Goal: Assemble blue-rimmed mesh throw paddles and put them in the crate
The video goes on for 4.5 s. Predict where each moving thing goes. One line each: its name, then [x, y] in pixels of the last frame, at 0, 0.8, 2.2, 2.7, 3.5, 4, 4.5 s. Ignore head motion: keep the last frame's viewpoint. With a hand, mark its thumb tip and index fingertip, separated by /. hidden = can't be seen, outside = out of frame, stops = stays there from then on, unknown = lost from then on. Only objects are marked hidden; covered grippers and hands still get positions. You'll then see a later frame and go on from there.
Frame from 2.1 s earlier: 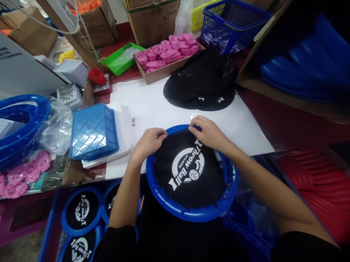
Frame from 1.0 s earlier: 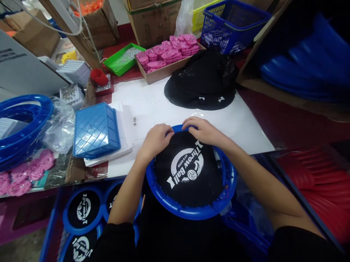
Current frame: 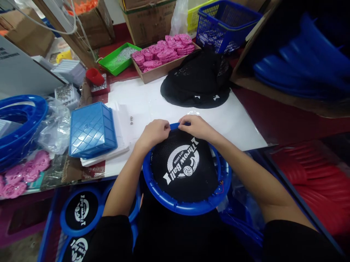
blue paddle frame with black Throw Ball mesh: [186, 168] [187, 169] [182, 172] [190, 174] [189, 173] [184, 173] [185, 175]
left hand: [167, 130]/[170, 133] [167, 131]/[169, 133] [169, 148]/[169, 140] [160, 142]/[163, 137] [158, 140]/[161, 138] [154, 141]/[158, 142] [168, 146]/[168, 144]
right hand: [179, 126]/[180, 129] [182, 126]/[180, 128] [196, 142]/[188, 144] [171, 139]/[167, 140] [163, 138]/[162, 140] [186, 144]/[185, 145] [186, 146]/[186, 144]

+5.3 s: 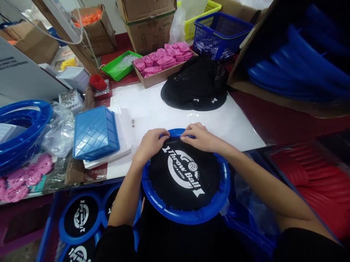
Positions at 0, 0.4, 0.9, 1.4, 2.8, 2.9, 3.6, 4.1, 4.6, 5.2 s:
blue paddle frame with black Throw Ball mesh: [186, 175] [185, 176] [184, 174] [183, 174] [180, 171] stops
left hand: [167, 136]/[171, 138] [167, 136]/[170, 139] [166, 135]/[169, 137] [166, 134]/[171, 137] [175, 130]/[174, 132] [176, 130]/[175, 132] [174, 130]/[173, 134] [175, 129]/[175, 132] stops
right hand: [180, 138]/[180, 141] [184, 136]/[186, 137] [185, 134]/[188, 136] [185, 132]/[186, 135] [185, 131]/[185, 135] [186, 131]/[185, 135] [186, 132]/[186, 134] [178, 131]/[178, 133] [180, 130]/[181, 133] [180, 128]/[179, 131]

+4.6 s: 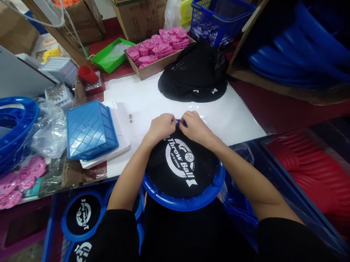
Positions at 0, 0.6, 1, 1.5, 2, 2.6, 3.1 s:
blue paddle frame with black Throw Ball mesh: [183, 164] [183, 164] [181, 167] [189, 173] [187, 176] stops
left hand: [175, 121]/[173, 125] [174, 122]/[173, 125] [169, 126]/[169, 129] [166, 142]/[165, 143] [173, 144]/[173, 143] [172, 133]/[174, 136] [170, 133]/[171, 137]
right hand: [181, 123]/[182, 126] [180, 121]/[179, 125] [189, 131]/[187, 129] [181, 136]/[182, 137] [184, 143]/[177, 143] [182, 132]/[182, 136] [181, 132]/[181, 136]

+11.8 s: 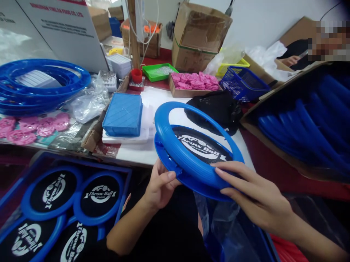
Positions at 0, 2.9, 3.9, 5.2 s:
blue paddle frame with black Throw Ball mesh: [198, 159] [233, 171] [230, 163] [194, 159]
smooth blue plastic rim ring: [198, 147] [233, 167] [228, 160] [194, 160]
left hand: [176, 172]/[174, 155] [213, 169]/[204, 158] [213, 173]/[200, 145] [168, 180]/[172, 181]
right hand: [227, 185]/[216, 170] [282, 211]/[267, 194] [270, 207]/[264, 198] [203, 207]/[195, 195]

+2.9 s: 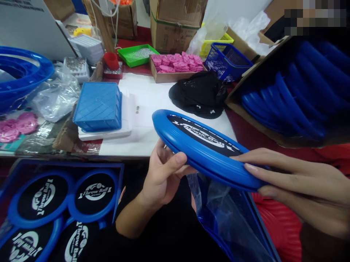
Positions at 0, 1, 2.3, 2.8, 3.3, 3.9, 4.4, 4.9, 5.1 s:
blue paddle frame with black Throw Ball mesh: [208, 151] [206, 144] [181, 145] [181, 144] [179, 143] [180, 144] stops
smooth blue plastic rim ring: [211, 147] [206, 140] [181, 146] [181, 144] [179, 143] [180, 144] [180, 147] [181, 149] [182, 145]
left hand: [187, 152]/[181, 142] [187, 156]/[177, 130] [156, 169]/[161, 169] [159, 169]/[164, 166] [173, 168]/[168, 167] [172, 169]/[166, 166] [172, 169]/[164, 164] [170, 173]/[162, 165] [169, 173]/[163, 164]
right hand: [255, 182]/[240, 169] [246, 180]/[236, 173] [191, 188]/[182, 179] [191, 187]/[182, 178] [191, 144]/[187, 137] [185, 125]/[182, 119] [182, 125]/[181, 122] [192, 114]/[188, 107] [190, 117]/[186, 111]

